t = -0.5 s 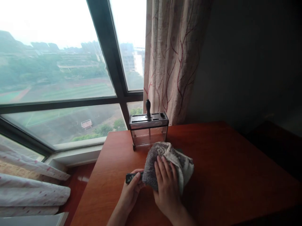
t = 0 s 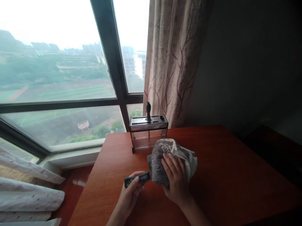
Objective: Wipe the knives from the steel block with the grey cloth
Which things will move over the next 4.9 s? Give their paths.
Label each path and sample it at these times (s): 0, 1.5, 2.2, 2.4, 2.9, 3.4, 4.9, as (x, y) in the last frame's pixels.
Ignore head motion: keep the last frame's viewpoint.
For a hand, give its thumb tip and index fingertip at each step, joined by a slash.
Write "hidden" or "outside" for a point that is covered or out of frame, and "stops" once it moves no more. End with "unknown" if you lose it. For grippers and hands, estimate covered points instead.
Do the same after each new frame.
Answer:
steel cleaver with black handle: (150, 168) (161, 169) (147, 172) (158, 175) (156, 169) (155, 176) (149, 176)
grey fluffy cloth: (172, 158) (183, 144) (163, 162) (166, 163) (172, 165) (170, 170) (163, 168)
left hand: (140, 178)/(142, 173) (141, 171)/(143, 167) (146, 174)/(147, 168) (147, 174)/(147, 168) (139, 173)/(140, 168) (138, 176)/(148, 169) (139, 171)/(148, 173)
right hand: (163, 179)/(161, 160) (184, 161)/(182, 144) (158, 177)/(158, 153) (160, 174)/(162, 154) (169, 177)/(168, 155) (167, 180)/(167, 165) (160, 178)/(161, 163)

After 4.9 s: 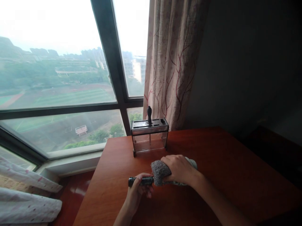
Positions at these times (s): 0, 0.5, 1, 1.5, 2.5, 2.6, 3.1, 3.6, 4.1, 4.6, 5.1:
steel cleaver with black handle: (151, 180) (157, 175) (152, 181) (159, 175) (157, 174) (153, 179) (160, 174) (158, 171) (157, 168) (156, 166) (162, 164)
grey fluffy cloth: (166, 171) (173, 170) (166, 172) (174, 168) (172, 169) (167, 171) (179, 168) (187, 172) (181, 173) (180, 175) (183, 169)
left hand: (142, 175)/(151, 177) (140, 175)/(148, 177) (144, 176)/(152, 178) (140, 175)/(149, 177) (140, 175)/(149, 177) (141, 175)/(150, 177) (139, 176)/(148, 177) (137, 174)/(146, 176) (136, 174)/(144, 174) (136, 173)/(144, 173) (144, 177)/(152, 175)
right hand: (163, 182)/(163, 166) (169, 180)/(169, 165) (164, 182)/(163, 167) (171, 178)/(166, 159) (169, 182)/(167, 163) (164, 182)/(164, 166) (175, 177)/(176, 166) (186, 171)/(182, 163) (181, 167)/(179, 160) (183, 168)/(181, 161) (197, 163)/(189, 160)

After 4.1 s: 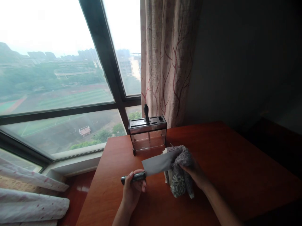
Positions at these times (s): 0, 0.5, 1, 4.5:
steel cleaver with black handle: (156, 165) (155, 164) (161, 161) (160, 162)
grey fluffy cloth: (179, 170) (179, 171) (182, 166) (186, 162)
left hand: (135, 172)/(144, 172) (135, 172)/(143, 171) (143, 175)/(151, 173) (141, 174)/(147, 174)
right hand: (179, 164)/(178, 157) (181, 165)/(180, 158) (196, 159)/(188, 156) (194, 158)/(188, 153)

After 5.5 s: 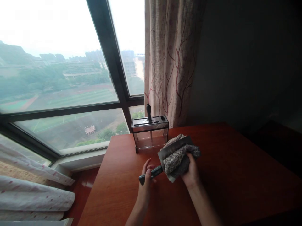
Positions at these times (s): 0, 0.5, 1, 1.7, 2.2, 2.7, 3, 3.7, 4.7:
steel cleaver with black handle: (166, 154) (168, 154) (169, 154) (167, 159) (165, 152) (162, 158) (163, 168) (162, 178) (158, 181)
grey fluffy cloth: (178, 159) (173, 163) (162, 170) (160, 171) (155, 165) (150, 167) (145, 169) (136, 167) (137, 169)
left hand: (148, 168)/(149, 161) (152, 170)/(149, 160) (153, 169)/(151, 160) (146, 166)/(146, 157) (141, 174)/(143, 167) (145, 168)/(148, 161) (141, 164)/(145, 159) (129, 164)/(131, 158) (139, 163)/(142, 161)
right hand: (185, 152)/(181, 150) (181, 156)/(174, 153) (168, 166)/(166, 160) (180, 170)/(179, 159) (177, 160)/(176, 153) (168, 174)/(166, 164) (174, 183)/(168, 177) (177, 192)/(176, 197) (168, 197)/(168, 204)

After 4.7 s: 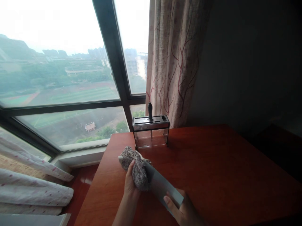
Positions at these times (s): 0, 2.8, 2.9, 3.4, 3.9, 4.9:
steel cleaver with black handle: (157, 181) (160, 172) (158, 174) (158, 178) (159, 172) (159, 177)
right hand: (166, 197)/(166, 204) (179, 183)/(181, 196) (176, 185)/(177, 195) (169, 193)/(173, 207) (175, 184)/(176, 191) (169, 193)/(162, 186)

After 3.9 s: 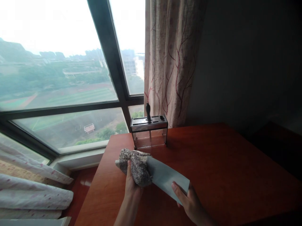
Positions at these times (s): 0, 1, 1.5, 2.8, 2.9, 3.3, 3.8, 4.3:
steel cleaver with black handle: (158, 173) (158, 178) (156, 179) (154, 180) (154, 181) (154, 176) (154, 174) (154, 177)
grey fluffy cloth: (136, 166) (140, 167) (141, 169) (138, 170) (137, 171) (131, 169) stops
left hand: (133, 162)/(136, 155) (134, 161)/(139, 155) (139, 163)/(144, 160) (138, 165)/(141, 161) (137, 166)/(140, 161) (131, 164)/(133, 160) stops
right hand: (174, 184)/(175, 190) (168, 193)/(161, 186) (164, 189)/(156, 183) (164, 192)/(156, 185) (164, 194)/(157, 191) (168, 187)/(161, 197) (169, 185)/(162, 194) (167, 191)/(163, 199)

